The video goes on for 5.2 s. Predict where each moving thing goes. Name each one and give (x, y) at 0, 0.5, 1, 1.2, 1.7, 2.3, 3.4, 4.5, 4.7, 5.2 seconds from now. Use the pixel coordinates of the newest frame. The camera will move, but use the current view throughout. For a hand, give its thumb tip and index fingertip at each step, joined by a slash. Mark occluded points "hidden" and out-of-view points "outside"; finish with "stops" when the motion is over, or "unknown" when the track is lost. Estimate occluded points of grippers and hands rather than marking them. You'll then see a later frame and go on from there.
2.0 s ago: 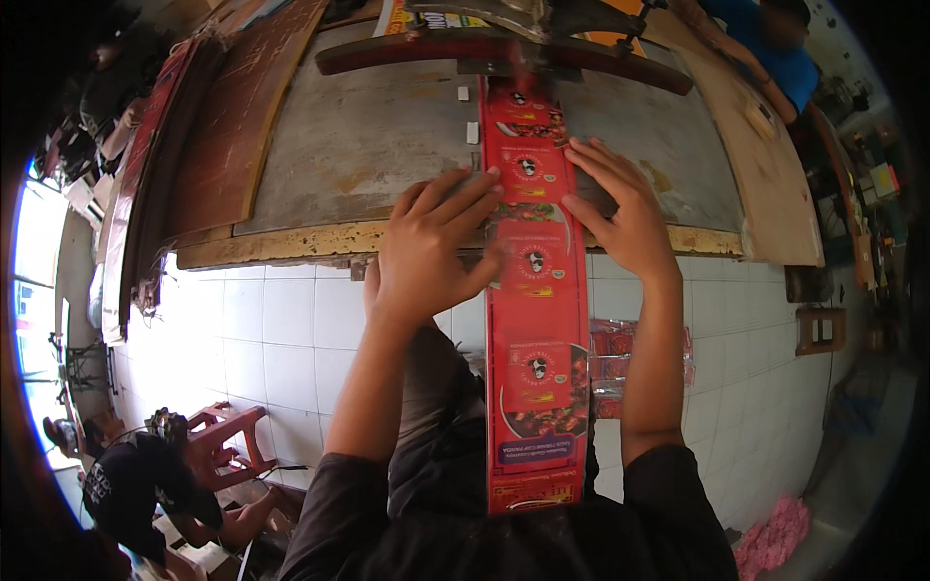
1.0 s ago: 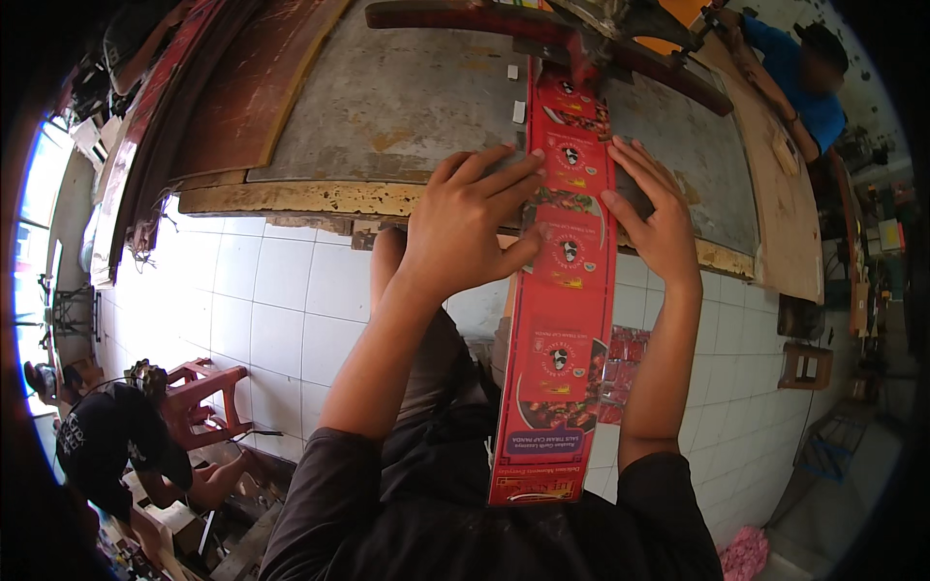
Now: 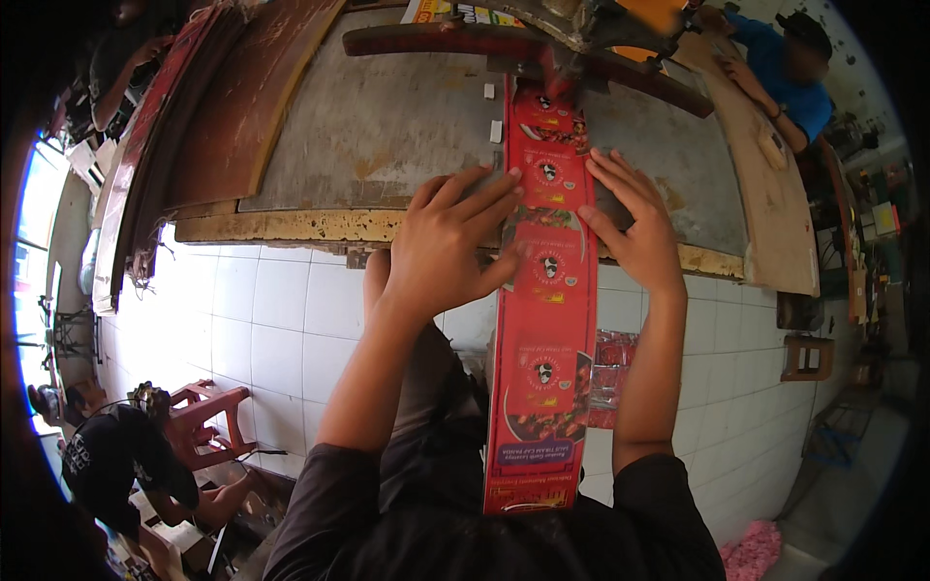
long stack of red printed packaging sheets: (548, 296) (538, 297) (527, 303) (525, 303) (537, 292) (539, 284) (539, 296) (532, 290) (532, 290) (540, 296)
small wooden block: (772, 150) (772, 150) (771, 146) (771, 143) (766, 166) (630, 245) (552, 124) stops
left hand: (508, 243)/(516, 190) (487, 246)/(505, 199) (483, 256)/(490, 213) (482, 249)/(491, 214) (491, 245)/(514, 208) (497, 242)/(512, 206) (503, 243)/(510, 213) (461, 162)/(480, 117) (477, 127)/(489, 91) (482, 134)/(498, 94)
right hand: (581, 212)/(593, 162) (645, 190)/(650, 162) (754, 152)/(774, 142) (754, 151)/(771, 143) (762, 179)/(766, 160) (632, 302)/(637, 259) (557, 159)/(547, 126) (602, 128)/(602, 113) (590, 125)/(589, 101) (589, 136)/(586, 110)

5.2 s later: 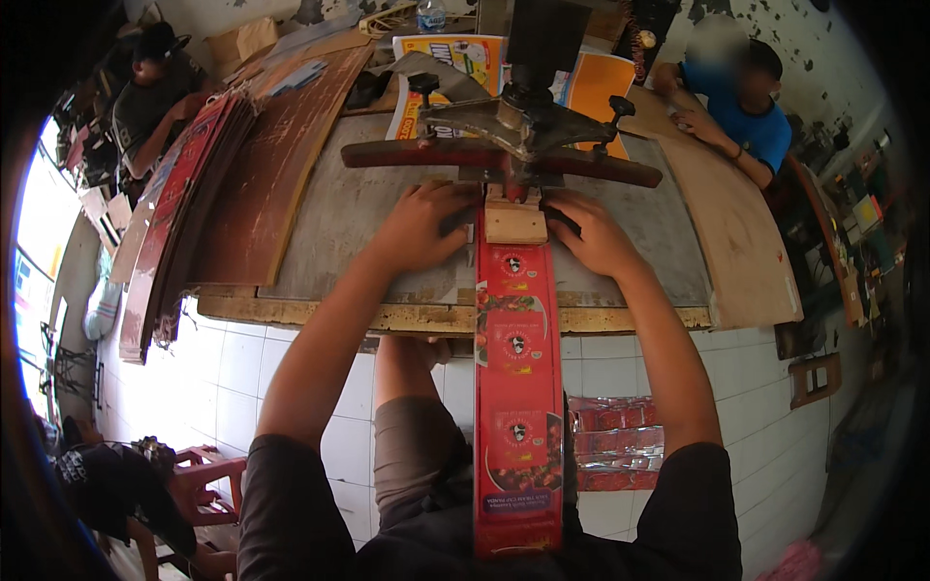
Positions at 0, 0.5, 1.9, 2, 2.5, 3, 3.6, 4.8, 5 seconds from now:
small wooden block: (514, 221) (514, 221) (514, 221) (514, 221) (514, 221) (519, 226) (702, 227) (725, 192) (723, 191)
left hand: (461, 233)/(473, 196) (463, 233)/(479, 196) (462, 233)/(477, 193) (462, 233)/(477, 193) (465, 235)/(476, 192) (496, 303)/(498, 249) (373, 346)/(349, 306) (375, 327)/(347, 310) (374, 328)/(346, 311)
right hand: (553, 225)/(549, 201) (556, 223)/(554, 201) (555, 224)/(555, 201) (554, 224)/(554, 201) (556, 222)/(554, 201) (540, 259)/(549, 217) (702, 246)/(715, 232) (721, 216)/(728, 201) (721, 216)/(727, 202)

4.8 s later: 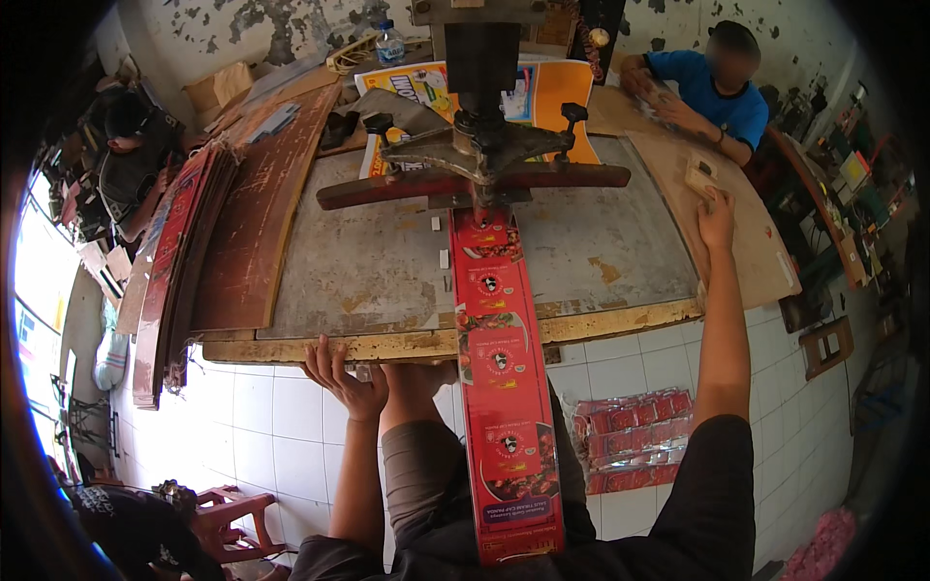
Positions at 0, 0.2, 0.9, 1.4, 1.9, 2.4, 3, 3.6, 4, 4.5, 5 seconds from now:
left hand: (370, 358)/(340, 345) (370, 359)/(340, 346) (370, 360)/(341, 345) (369, 360)/(341, 346) (369, 359)/(341, 346) (371, 360)/(342, 346) (372, 360)/(343, 346) (376, 366)/(343, 343) (479, 402)/(464, 354) (489, 401)/(474, 349) (461, 386)/(473, 338)
right hand: (702, 203)/(707, 186) (703, 203)/(707, 187) (704, 204)/(708, 187) (704, 202)/(708, 187) (704, 202)/(708, 188) (706, 203)/(709, 188) (705, 202)/(709, 190) (679, 222)/(686, 205) (553, 379)/(545, 334) (542, 389)/(543, 332) (546, 369)/(538, 320)

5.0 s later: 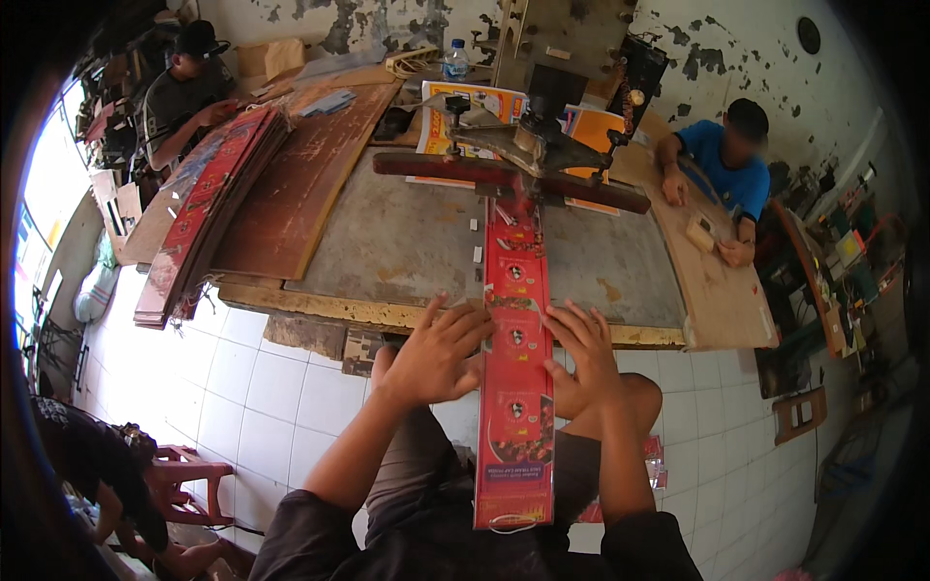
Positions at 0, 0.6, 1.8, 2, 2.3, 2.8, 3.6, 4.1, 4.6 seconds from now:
long stack of red printed packaging sheets: (516, 356) (516, 360) (515, 298) stops
left hand: (472, 366)/(491, 324) (482, 371)/(490, 329) (486, 343)/(487, 299) (487, 342)/(487, 297) (487, 342)/(488, 296) (487, 342)/(488, 296) (486, 344)/(488, 296) (487, 350)/(488, 296) (490, 352)/(493, 298)
right hand: (548, 364)/(548, 319) (542, 366)/(545, 321) (531, 313)/(543, 271) (530, 311)/(544, 270) (531, 310)/(544, 269) (532, 310)/(544, 268) (530, 311)/(544, 269) (538, 311)/(548, 271) (540, 314)/(548, 272)

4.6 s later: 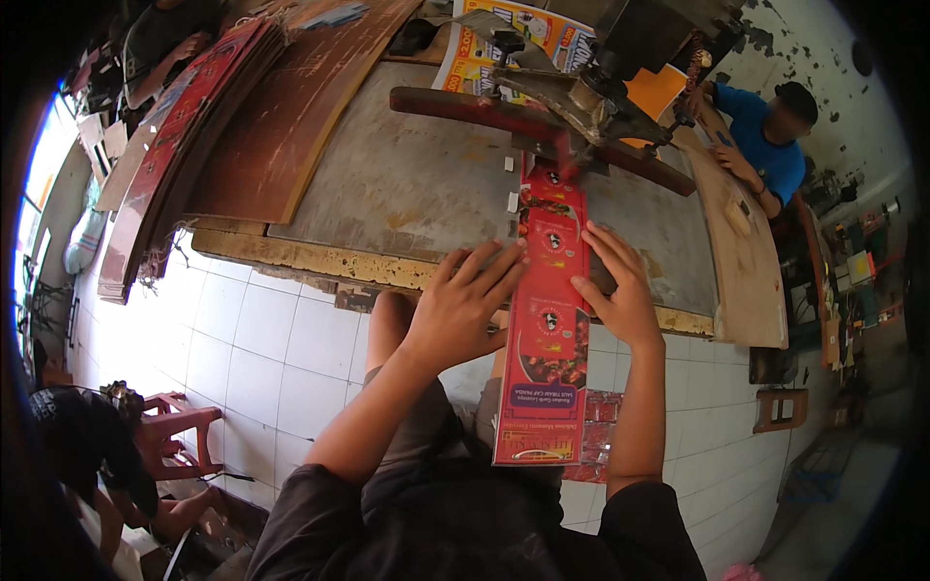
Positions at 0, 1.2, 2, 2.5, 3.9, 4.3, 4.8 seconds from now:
small wooden block: (738, 216) (738, 216) (734, 210) (679, 279) (558, 197) stops
left hand: (513, 321)/(526, 260) (507, 322)/(522, 258) (486, 310)/(522, 266) (488, 294)/(520, 263) (494, 299)/(521, 266) (495, 302)/(521, 266) (482, 232)/(504, 186)
right hand: (573, 281)/(588, 233) (585, 277)/(592, 238) (725, 219)/(735, 206) (676, 317)/(686, 282) (556, 230)/(559, 205) (557, 229)/(561, 203) (596, 211)/(597, 185)

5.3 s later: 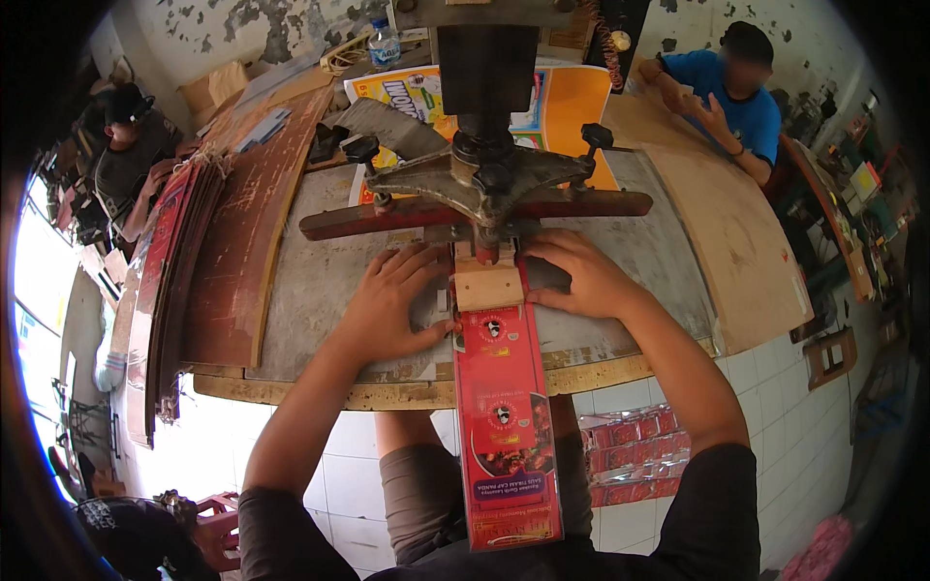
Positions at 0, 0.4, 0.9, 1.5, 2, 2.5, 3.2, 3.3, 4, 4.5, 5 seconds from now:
small wooden block: (487, 282) (487, 282) (487, 282) (487, 282) (486, 283) (559, 339) (724, 195) (721, 192) stops
left hand: (445, 324)/(444, 265) (447, 324)/(447, 267) (451, 323)/(449, 265) (452, 323)/(448, 263) (448, 333)/(456, 287) (405, 422)/(396, 387) (363, 393)/(327, 382) stops
right hand: (534, 300)/(527, 252) (536, 301)/(529, 252) (538, 298)/(531, 249) (542, 296)/(534, 248) (521, 303)/(520, 267) (595, 369)/(600, 336) (727, 216)/(732, 199) (725, 218)/(730, 199) (722, 220)/(728, 203) stops

